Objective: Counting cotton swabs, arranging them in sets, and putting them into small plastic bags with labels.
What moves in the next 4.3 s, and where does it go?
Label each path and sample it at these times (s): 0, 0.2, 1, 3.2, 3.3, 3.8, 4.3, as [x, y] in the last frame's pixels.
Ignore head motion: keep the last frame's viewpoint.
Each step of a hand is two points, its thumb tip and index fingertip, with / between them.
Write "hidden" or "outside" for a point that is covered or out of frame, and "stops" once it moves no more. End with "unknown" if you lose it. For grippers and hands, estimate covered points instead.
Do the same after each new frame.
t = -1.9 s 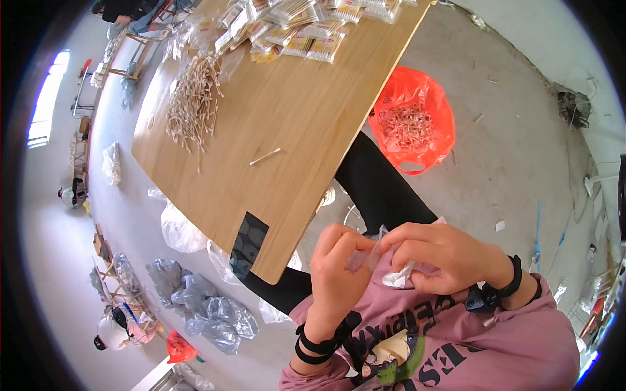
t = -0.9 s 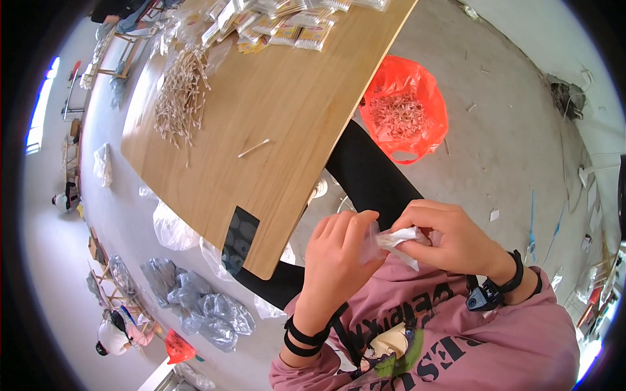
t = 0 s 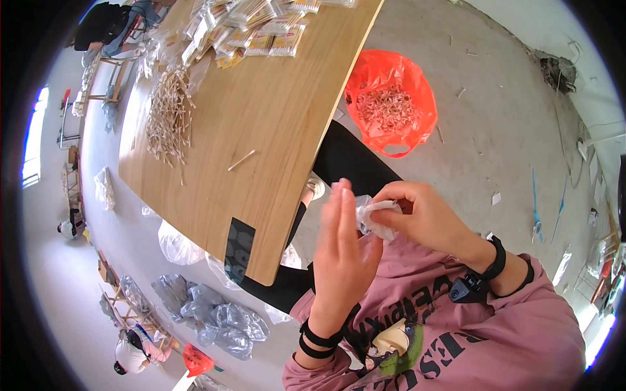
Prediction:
small clear plastic bag: [363, 213] [336, 197] [352, 208] [361, 144] [358, 141] [351, 207] [356, 215]
crumpled white tissue: [380, 217] [379, 213] [378, 207] [356, 137] [353, 135] [349, 206] [354, 211]
crumpled white tissue: hidden hidden hidden [418, 116] [419, 150] [393, 233] [381, 241]
left hand: [372, 235]/[352, 187] [365, 234]/[347, 227] [378, 230]/[374, 231] [363, 162]/[358, 162] [365, 167]/[362, 163] [366, 238]/[366, 230] [361, 248]/[355, 255]
right hand: [374, 217]/[370, 212] [380, 216]/[373, 205] [379, 211]/[383, 203] [423, 122]/[418, 109] [428, 156]/[416, 134] [391, 238]/[390, 225] [381, 246]/[391, 238]

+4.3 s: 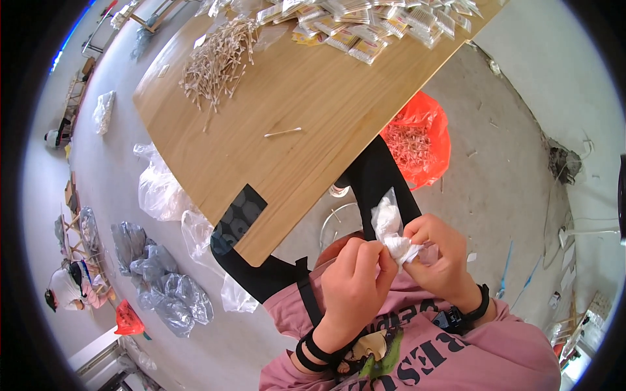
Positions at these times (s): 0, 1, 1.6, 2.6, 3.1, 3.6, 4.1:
small clear plastic bag: [386, 219] [381, 218] [368, 232] [410, 200] [411, 197] [404, 187] [367, 186]
crumpled white tissue: [401, 248] [406, 239] [373, 233] [411, 197] [411, 194] [405, 183] [368, 185]
crumpled white tissue: hidden hidden hidden hidden [427, 168] [423, 145] [407, 190]
left hand: [379, 251]/[377, 255] [396, 259]/[395, 253] [389, 264]/[386, 261] [397, 205]/[396, 214] [399, 201]/[396, 211] [391, 194]/[392, 203] [368, 209]/[366, 209]
right hand: [397, 254]/[413, 247] [401, 246]/[406, 227] [387, 245]/[398, 232] [408, 192]/[406, 192] [427, 169]/[431, 169] [429, 148]/[429, 147] [425, 207]/[428, 198]

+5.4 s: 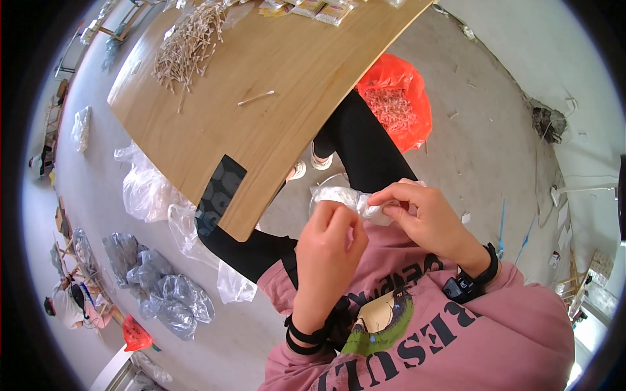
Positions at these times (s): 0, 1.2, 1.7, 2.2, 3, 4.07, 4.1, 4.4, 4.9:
small clear plastic bag: [343, 202] [383, 141] [371, 148] [376, 139] [390, 177] stops
crumpled white tissue: [338, 199] [381, 138] [370, 145] [376, 138] [389, 179] stops
crumpled white tissue: [374, 208] [399, 155] [379, 166] hidden hidden hidden hidden hidden hidden
red plastic bag of discarded swabs: [395, 104] [395, 104] [395, 104] [395, 104] [391, 113] [393, 100] [393, 100] [403, 91] [403, 105]
left hand: [354, 226]/[351, 224] [398, 174]/[397, 168] [377, 180]/[374, 176] [390, 177]/[385, 172] [385, 169]/[383, 180] [378, 166]/[376, 178] stops
right hand: [388, 214]/[375, 205] [396, 155]/[403, 146] [379, 174]/[384, 162] [397, 157]/[398, 151] [414, 57]/[406, 53] [398, 142]/[384, 129] [400, 146]/[385, 134] [426, 132]/[424, 133] [435, 167]/[422, 153]

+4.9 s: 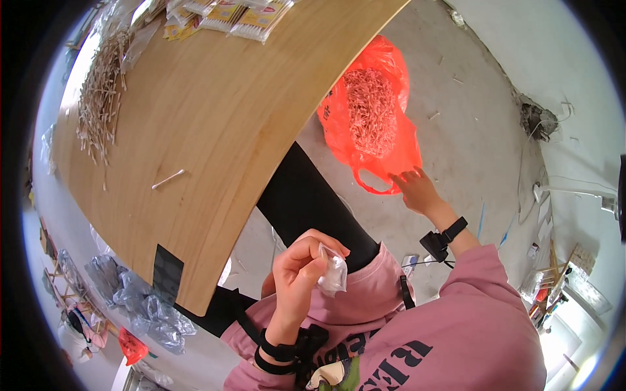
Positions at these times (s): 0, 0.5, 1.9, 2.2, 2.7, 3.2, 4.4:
small clear plastic bag: [332, 271] [306, 291] [265, 341] [267, 342] [264, 354] [278, 331] hidden
crumpled white tissue: [331, 275] [308, 297] [267, 345] [266, 349] [265, 356] hidden hidden
left hand: [321, 264]/[323, 273] [304, 313]/[292, 304] [259, 336]/[250, 323] [259, 337]/[252, 328] [235, 342]/[241, 333] [287, 332]/[279, 333] [292, 340]/[284, 340]
right hand: [405, 191]/[391, 175] [309, 321]/[302, 278] [273, 340]/[263, 341] [274, 339]/[266, 335] [271, 346]/[277, 340] [295, 325]/[301, 326] [289, 350]/[291, 349]

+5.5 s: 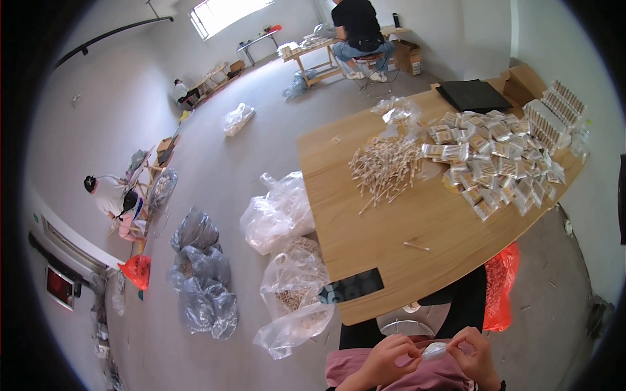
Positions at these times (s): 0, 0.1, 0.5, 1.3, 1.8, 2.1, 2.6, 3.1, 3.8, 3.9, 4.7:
small clear plastic bag: [435, 351] [446, 345] [525, 283] hidden hidden hidden hidden hidden hidden hidden hidden
crumpled white tissue: [435, 351] [446, 345] [525, 283] hidden hidden hidden hidden hidden hidden hidden hidden
single wooden cotton swab: [417, 246] [417, 246] [417, 246] [417, 246] [417, 246] [417, 246] [415, 264] [415, 265] [413, 267] [411, 267] [416, 239]
left hand: [419, 358]/[416, 355] [416, 355]/[412, 353] [376, 323]/[376, 316] outside outside [384, 363]/[381, 349] [391, 271]/[386, 253] [411, 185]/[411, 170] [409, 200]/[408, 185] [407, 206]/[407, 191] [399, 247]/[392, 224]
right hand: [448, 349]/[454, 347] [465, 338]/[471, 337] [533, 284]/[531, 285] [489, 311]/[488, 306] [497, 282]/[498, 277] [448, 264]/[450, 251] [419, 260]/[420, 259] [417, 266]/[418, 263] [421, 267]/[421, 262] [420, 266]/[420, 262] [422, 244]/[423, 222]

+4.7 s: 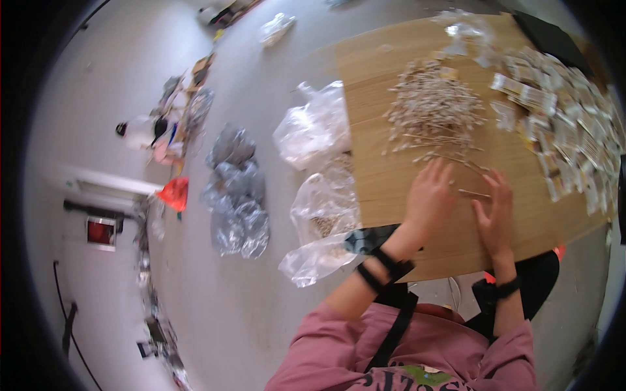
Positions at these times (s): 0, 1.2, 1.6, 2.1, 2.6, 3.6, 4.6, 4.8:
small bunch of cotton swabs: [458, 166] [456, 213] [449, 214] [440, 196] [477, 209] [463, 227] stops
single wooden cotton swab: hidden hidden hidden hidden hidden [457, 205] [472, 210] [461, 207]
left hand: [451, 197]/[448, 166] [448, 226]/[451, 195] [439, 220]/[441, 206] [427, 202]/[428, 199] [469, 217]/[469, 205] [453, 236]/[460, 224] [451, 230]/[454, 219] [450, 230]/[454, 221]
right hand: [478, 202]/[486, 176] [467, 217]/[460, 199] [464, 217]/[461, 207] [472, 213]/[469, 206] [483, 215]/[476, 198] [473, 211]/[470, 203] [486, 212]/[486, 208] [476, 212]/[476, 207]

